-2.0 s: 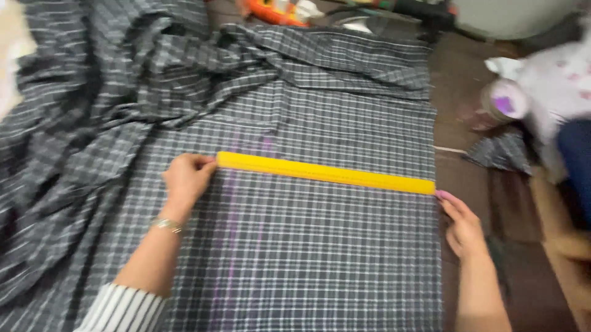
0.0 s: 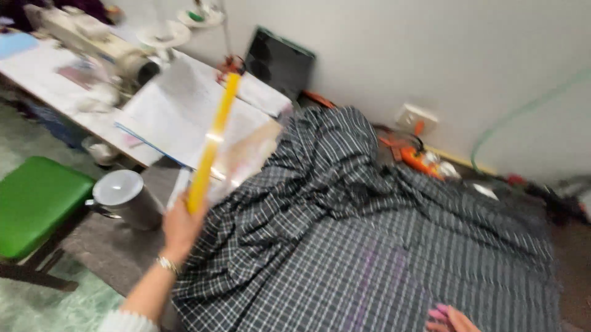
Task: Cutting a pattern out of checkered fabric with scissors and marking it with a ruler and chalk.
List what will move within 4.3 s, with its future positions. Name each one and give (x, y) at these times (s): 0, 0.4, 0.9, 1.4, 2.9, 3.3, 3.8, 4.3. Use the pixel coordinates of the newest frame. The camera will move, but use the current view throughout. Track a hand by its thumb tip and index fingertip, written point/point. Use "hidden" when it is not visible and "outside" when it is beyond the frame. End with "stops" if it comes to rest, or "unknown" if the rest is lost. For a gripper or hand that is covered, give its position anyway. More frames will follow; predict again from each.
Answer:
long yellow ruler: (213, 143) (223, 140) hidden hidden hidden hidden hidden (226, 153)
pink tailor's chalk: (441, 309) outside outside outside outside outside hidden hidden
large crumpled checkered fabric: (319, 194) (319, 194) (319, 194) (347, 188) (343, 184) (342, 183) (367, 190) (349, 190)
left hand: (207, 202)/(192, 195) (214, 172)/(203, 154) (339, 291)/(346, 282) outside (344, 262)/(340, 260) (344, 251)/(351, 229) (350, 235)/(357, 221) (359, 237)/(368, 225)
right hand: (449, 314)/(436, 314) outside outside outside outside outside outside (557, 271)/(555, 275)

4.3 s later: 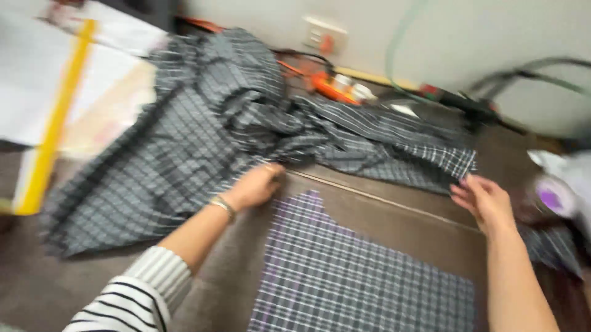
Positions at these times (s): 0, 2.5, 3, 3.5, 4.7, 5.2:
long yellow ruler: (57, 115) hidden hidden (417, 217) outside outside
pink tailor's chalk: hidden hidden (562, 183) outside hidden hidden
purple tailor's chalk: (550, 199) (529, 190) (557, 188) outside outside outside
large crumpled checkered fabric: (249, 134) (352, 141) stops
right hand: (469, 177)/(468, 180) (528, 196)/(539, 195) (552, 186)/(560, 187) outside outside outside

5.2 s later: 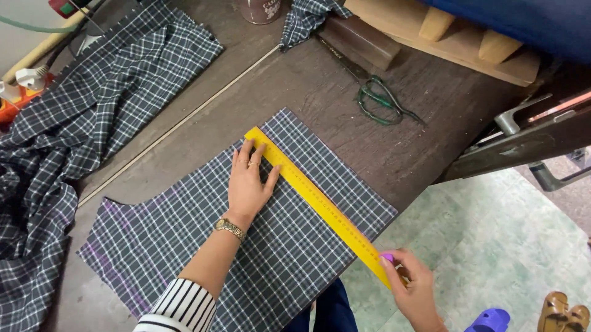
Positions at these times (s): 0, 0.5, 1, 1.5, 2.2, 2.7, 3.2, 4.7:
long yellow ruler: (331, 215) (327, 211) (336, 217) (337, 214) (342, 226) (332, 213) (329, 211) (325, 211)
purple tailor's chalk: (387, 257) (387, 259) (391, 259) (395, 258) (353, 156) (300, 115) (266, 124) (377, 241)
checkered fabric pattern piece with chalk lines: (235, 235) (235, 235) (235, 235) (235, 235) (235, 235) (235, 235) (239, 243) (224, 225)
left hand: (280, 166)/(264, 144) (282, 168)/(266, 145) (294, 178)/(270, 147) (296, 177)/(270, 148) (295, 179)/(271, 148) (308, 194)/(274, 160) (312, 196)/(278, 165) (345, 234)/(306, 195)
right hand: (383, 259)/(376, 256) (383, 261)/(378, 259) (385, 259)/(382, 259) (388, 257)/(384, 255) (355, 159)/(350, 151) (299, 119)/(298, 113) (267, 127)/(265, 121) (382, 252)/(376, 243)

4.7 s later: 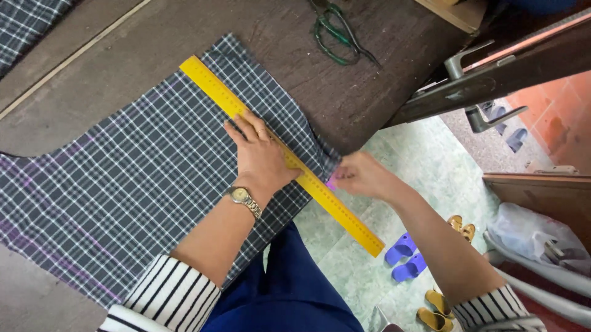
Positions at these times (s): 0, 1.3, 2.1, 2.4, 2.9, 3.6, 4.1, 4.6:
long yellow ruler: (282, 155) outside (141, 272) (137, 269) (131, 262) (132, 263) (133, 265) (136, 268)
purple tailor's chalk: (332, 182) (37, 214) outside outside outside outside outside outside
checkered fabric pattern piece with chalk lines: (166, 175) (213, 166) stops
left hand: (302, 177)/(261, 138) (148, 283)/(104, 268) (115, 237)/(80, 252) (112, 236)/(80, 248) (110, 232)/(80, 245) stops
right hand: (337, 191)/(331, 184) (36, 214)/(39, 212) outside outside outside outside outside outside

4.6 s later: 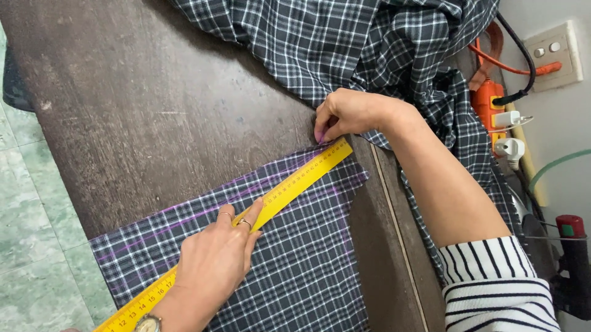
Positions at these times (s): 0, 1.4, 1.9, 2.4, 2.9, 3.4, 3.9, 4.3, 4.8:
long yellow ruler: (211, 247) (170, 249) (160, 251) (125, 269) (83, 292) (78, 291) (74, 294) stops
purple tailor's chalk: (320, 137) (301, 149) (277, 160) (266, 164) stops
checkered fabric pattern piece with chalk lines: (263, 263) (264, 272) (266, 270) (267, 270) (268, 274) (275, 275) stops
left hand: (259, 235)/(257, 198) (255, 220)/(256, 194) (256, 216)/(260, 189) (203, 250)/(217, 211) (168, 264)/(177, 221) (170, 258)/(180, 218) (169, 260)/(183, 224) stops
right hand: (326, 141)/(318, 145) (310, 155)/(296, 155) (283, 168)/(273, 168) (273, 171)/(264, 172) (269, 172)/(264, 173) (270, 174)/(266, 175) stops

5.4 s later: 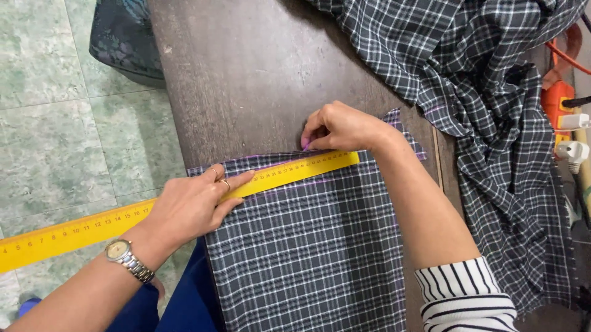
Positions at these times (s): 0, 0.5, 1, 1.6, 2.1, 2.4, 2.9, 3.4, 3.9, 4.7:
long yellow ruler: (162, 211) (157, 211) (109, 219) (109, 223) (108, 226) (105, 226) (104, 224) (96, 229) (97, 225) (147, 187)
purple tailor's chalk: (306, 143) (270, 151) (280, 149) (281, 149) (281, 150) (280, 151) (263, 156) (235, 163) (215, 167) (240, 175)
checkered fabric pattern piece with chalk lines: (309, 244) (309, 250) (311, 251) (310, 249) (311, 248) (312, 249) (313, 250) (310, 250) (311, 248) (331, 257)
left hand: (240, 201)/(252, 173) (237, 201)/(250, 174) (179, 214)/(197, 185) (184, 218)/(198, 190) (183, 220)/(197, 190) (182, 219)/(196, 190) (181, 217)/(198, 190) (181, 219)/(197, 198) (183, 217)/(196, 198) (168, 207)/(193, 166)
right hand: (313, 151)/(302, 148) (278, 159)/(269, 156) (287, 156)/(279, 154) (288, 157)/(280, 155) (289, 157)/(280, 155) (287, 159)/(279, 156) (270, 163)/(263, 162) (244, 170)/(232, 166) (223, 173)/(211, 170) (245, 178)/(240, 171)

